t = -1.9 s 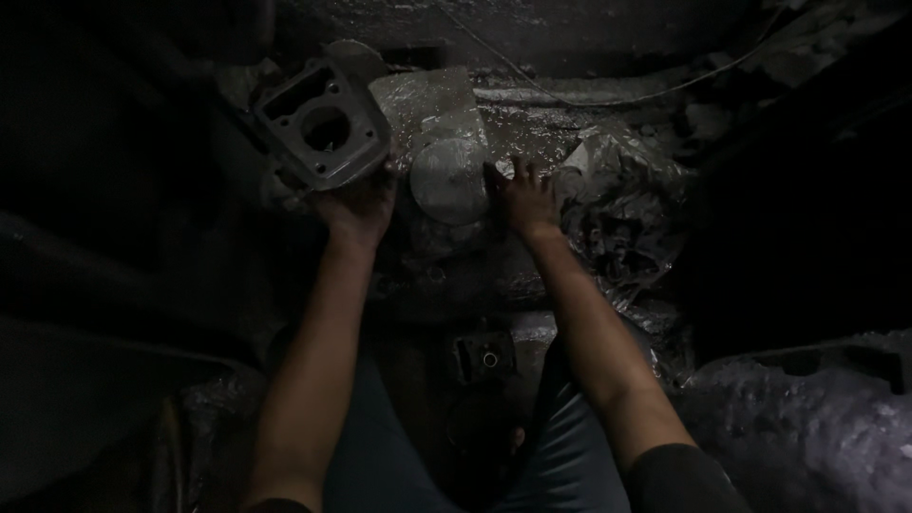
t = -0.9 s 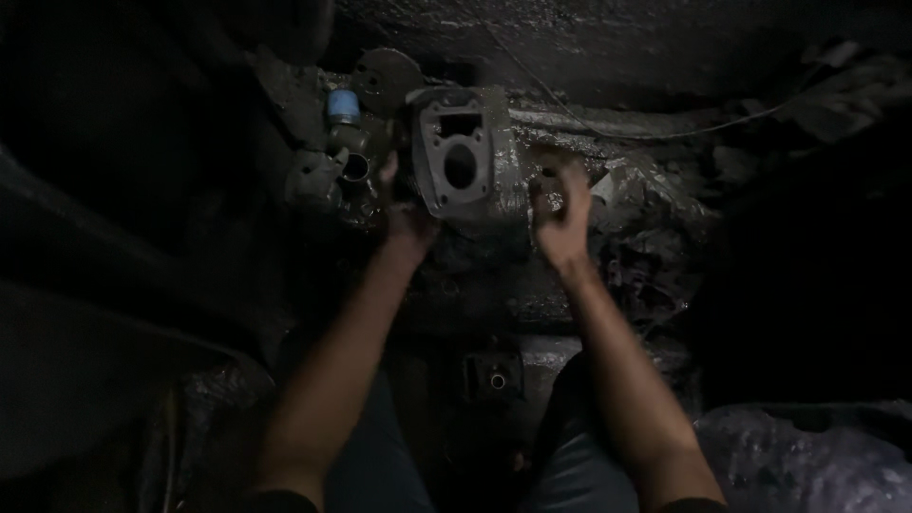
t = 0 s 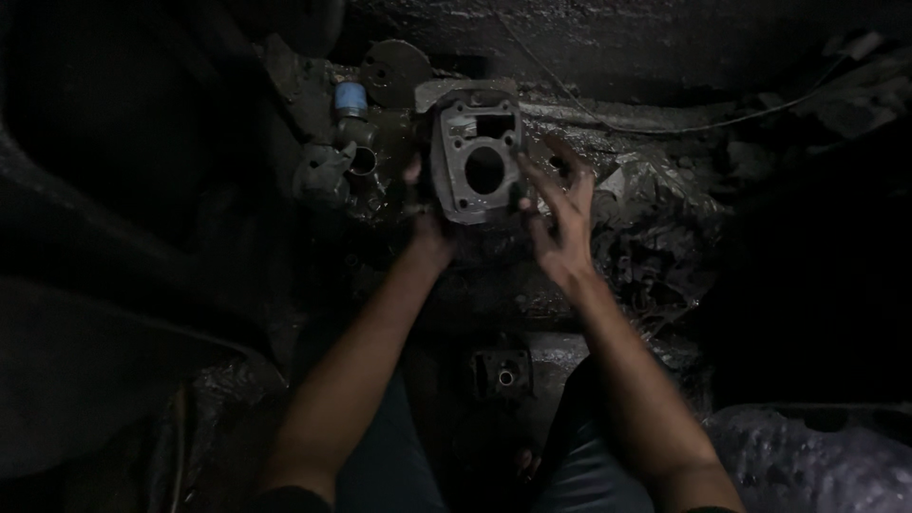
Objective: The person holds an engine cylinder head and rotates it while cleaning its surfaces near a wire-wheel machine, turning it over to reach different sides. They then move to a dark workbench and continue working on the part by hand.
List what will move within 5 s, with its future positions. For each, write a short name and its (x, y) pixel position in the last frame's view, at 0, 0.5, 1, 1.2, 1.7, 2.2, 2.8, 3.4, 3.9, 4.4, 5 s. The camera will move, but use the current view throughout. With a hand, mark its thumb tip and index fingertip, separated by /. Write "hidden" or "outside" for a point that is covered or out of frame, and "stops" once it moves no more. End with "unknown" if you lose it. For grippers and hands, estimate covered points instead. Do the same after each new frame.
grey metal engine cylinder block: (475, 160) (460, 152) (430, 152) (430, 154) (435, 154) (464, 172) (485, 186) (469, 167) (472, 174) (499, 194) (507, 216)
left hand: (411, 160)/(454, 151) (398, 163)/(441, 151) (378, 169)/(426, 152) (371, 172)/(423, 160) (372, 168)/(435, 155) (407, 171)/(449, 160) (426, 179)/(471, 168) (408, 169)/(461, 158) (465, 170)/(457, 162) (517, 212)/(502, 148) (509, 158)/(520, 147)
right hand: (529, 203)/(516, 167) (550, 201)/(542, 163) (530, 219)/(520, 180) (534, 218)/(516, 183) (528, 207)/(522, 182) (520, 199)/(515, 163) (506, 228)/(490, 196) (510, 231)/(493, 213) (567, 192)/(569, 166) (519, 183)/(519, 152) (499, 181)/(516, 140)

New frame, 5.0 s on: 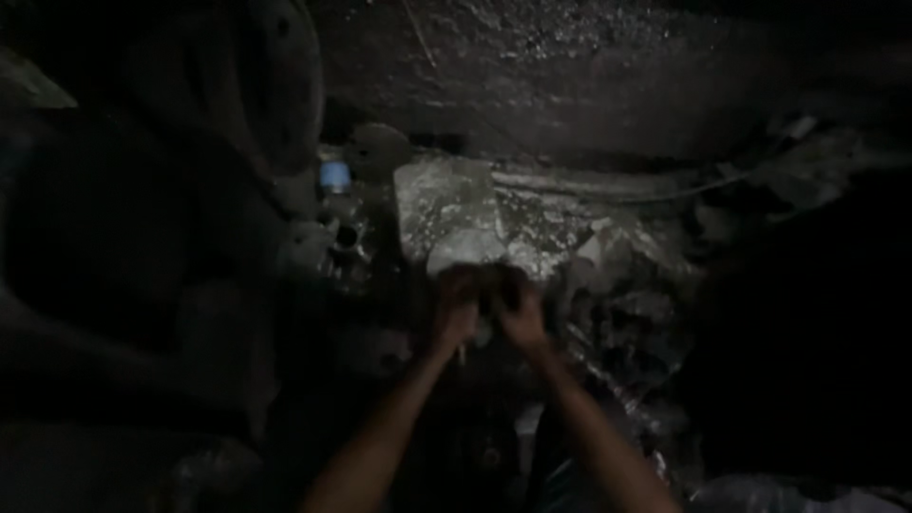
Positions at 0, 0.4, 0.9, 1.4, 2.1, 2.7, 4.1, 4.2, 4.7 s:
grey metal engine cylinder block: (484, 294) (474, 294) (480, 297) (476, 295) (478, 234) (467, 219) (480, 240) (469, 227) (469, 229)
left hand: (484, 241)/(494, 228) (465, 251)/(461, 224) (476, 249)/(481, 235) (478, 272)/(482, 244) (479, 208)/(485, 199) (470, 195)/(474, 186) (486, 224)/(489, 204) (469, 203)/(471, 197) (473, 207)/(473, 198)
right hand: (475, 261)/(491, 222) (464, 262)/(490, 211) (467, 267)/(495, 221) (470, 271)/(495, 222) (476, 218)/(503, 179) (464, 206)/(493, 169) (477, 216)/(506, 179) (466, 208)/(492, 167) (466, 217)/(494, 174)

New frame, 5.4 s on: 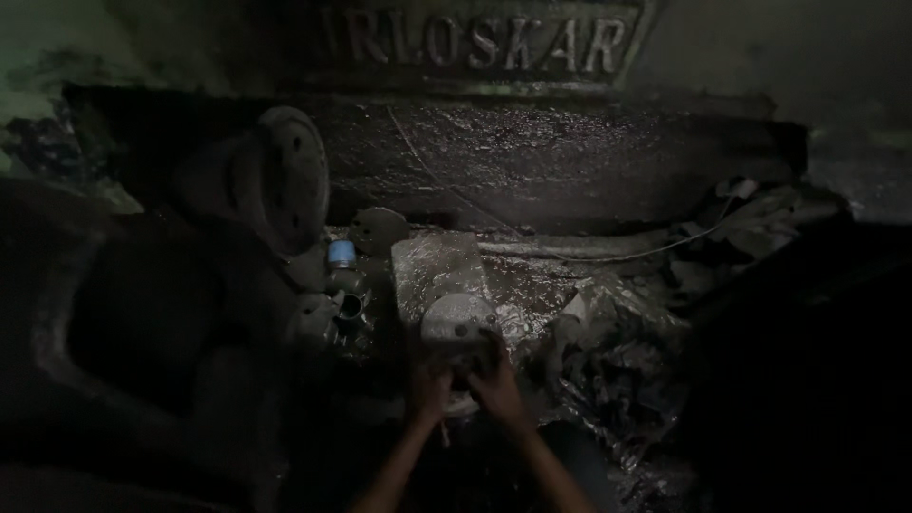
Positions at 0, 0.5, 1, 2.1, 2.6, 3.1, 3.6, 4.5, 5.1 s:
grey metal engine cylinder block: (459, 366) (460, 364) (458, 367) (452, 349) (457, 345) (458, 347) (456, 345) (461, 360) (457, 351)
left hand: (453, 334)/(458, 315) (454, 334)/(466, 318) (460, 333)/(467, 325) (442, 300)/(446, 291) (459, 313)/(464, 305) (459, 313)/(457, 294) (457, 316)/(466, 305) stops
right hand: (454, 343)/(477, 292) (454, 344)/(476, 293) (451, 340)/(471, 294) (444, 317)/(475, 275) (450, 312)/(477, 276) (454, 326)/(482, 280) (451, 325)/(466, 287) (454, 340)/(478, 296) (454, 326)/(477, 287)

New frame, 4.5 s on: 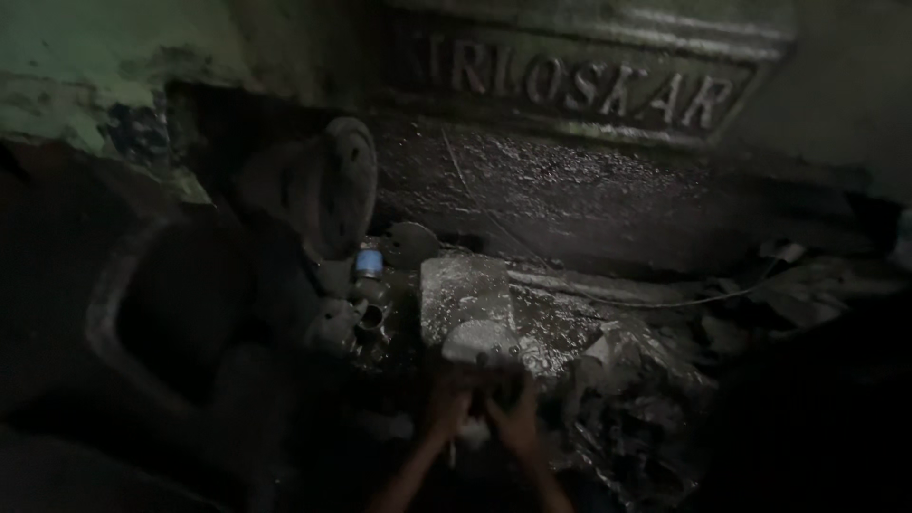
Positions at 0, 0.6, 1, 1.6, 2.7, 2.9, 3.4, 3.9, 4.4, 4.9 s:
grey metal engine cylinder block: (480, 390) (478, 380) (480, 380) (481, 382) (477, 363) (481, 322) (482, 318) (484, 318) stops
left hand: (488, 354)/(490, 337) (482, 352)/(492, 333) (487, 338)/(494, 323) (486, 354)/(498, 339) (479, 335)/(481, 322) (481, 307)/(484, 300) (481, 302)/(477, 290) (483, 293)/(482, 280) (490, 304)/(490, 291) (488, 289)/(488, 277)
right hand: (476, 369)/(506, 327) (477, 355)/(505, 318) (475, 356)/(498, 317) (477, 354)/(505, 313) (475, 340)/(520, 297) (478, 308)/(518, 273) (479, 305)/(506, 273) (481, 301)/(505, 268) (486, 305)/(508, 278) (481, 298)/(506, 268)

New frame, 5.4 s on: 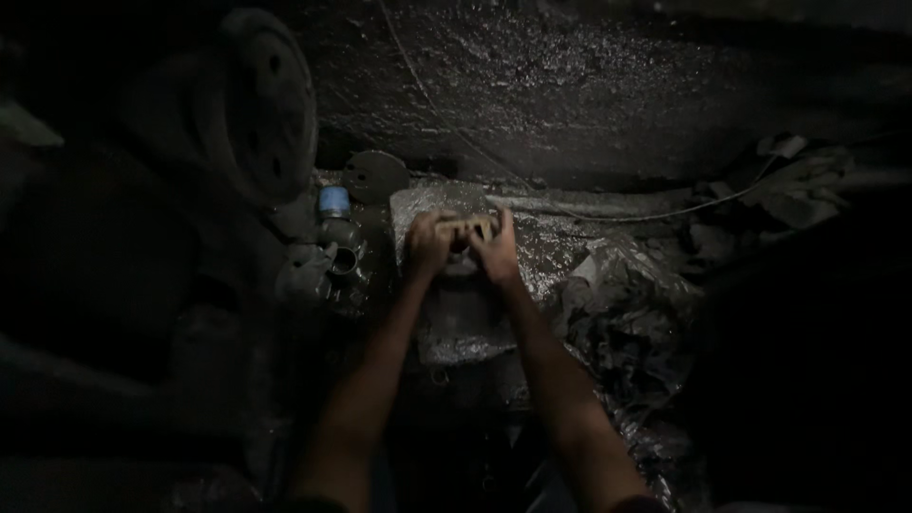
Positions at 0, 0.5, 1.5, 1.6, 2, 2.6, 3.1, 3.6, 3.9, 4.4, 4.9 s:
grey metal engine cylinder block: (460, 244) (459, 249) (458, 254) (457, 254) (459, 255) (460, 245) (457, 246) (459, 246) (460, 325) stops
left hand: (454, 228)/(457, 216) (452, 235)/(455, 223) (453, 232)/(456, 223) (452, 230)/(455, 219) (449, 236)/(455, 223) (450, 229)/(460, 224) (454, 227)/(455, 219) (456, 225)/(456, 210) (457, 298)/(462, 281) (458, 299)/(463, 280) (453, 284)/(456, 266)
right hand: (457, 234)/(482, 192) (459, 239)/(488, 197) (454, 243)/(484, 198) (463, 233)/(493, 197) (457, 245)/(483, 202) (454, 237)/(478, 194) (456, 239)/(480, 199) (454, 233)/(485, 191) (455, 306)/(487, 252) (462, 309)/(487, 252) (460, 307)/(486, 263)

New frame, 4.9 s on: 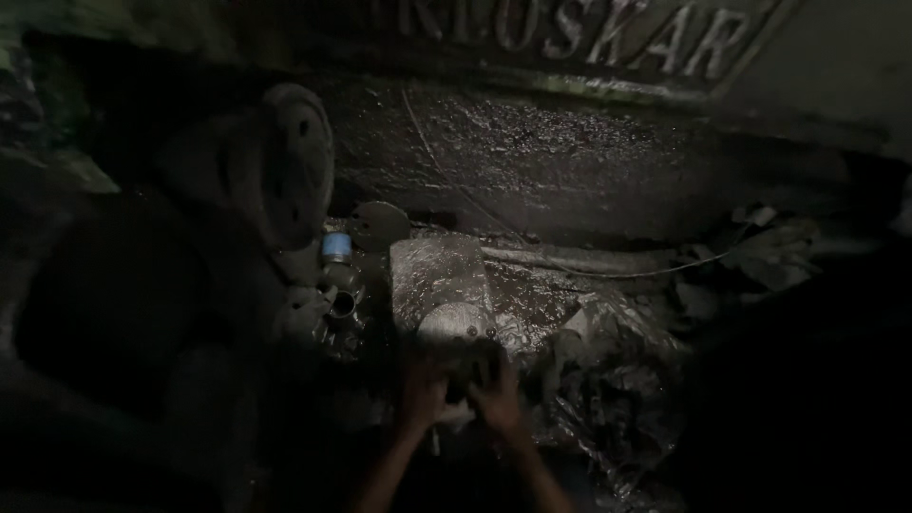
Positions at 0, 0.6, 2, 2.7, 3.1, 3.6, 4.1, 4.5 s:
grey metal engine cylinder block: (457, 372) (458, 340) (453, 379) (462, 303) (462, 352) (457, 359) (463, 364) (464, 344)
left hand: (450, 333)/(453, 316) (458, 313)/(462, 301) (454, 342)/(455, 344) (455, 282)/(459, 272) (457, 321)/(466, 311) (460, 335)/(471, 324) (461, 342)/(472, 325) (463, 341)/(465, 321)
right hand: (456, 356)/(482, 313) (456, 325)/(479, 289) (447, 351)/(470, 315) (457, 293)/(480, 256) (461, 332)/(496, 291) (456, 339)/(473, 305) (465, 346)/(488, 299) (463, 327)/(488, 284)

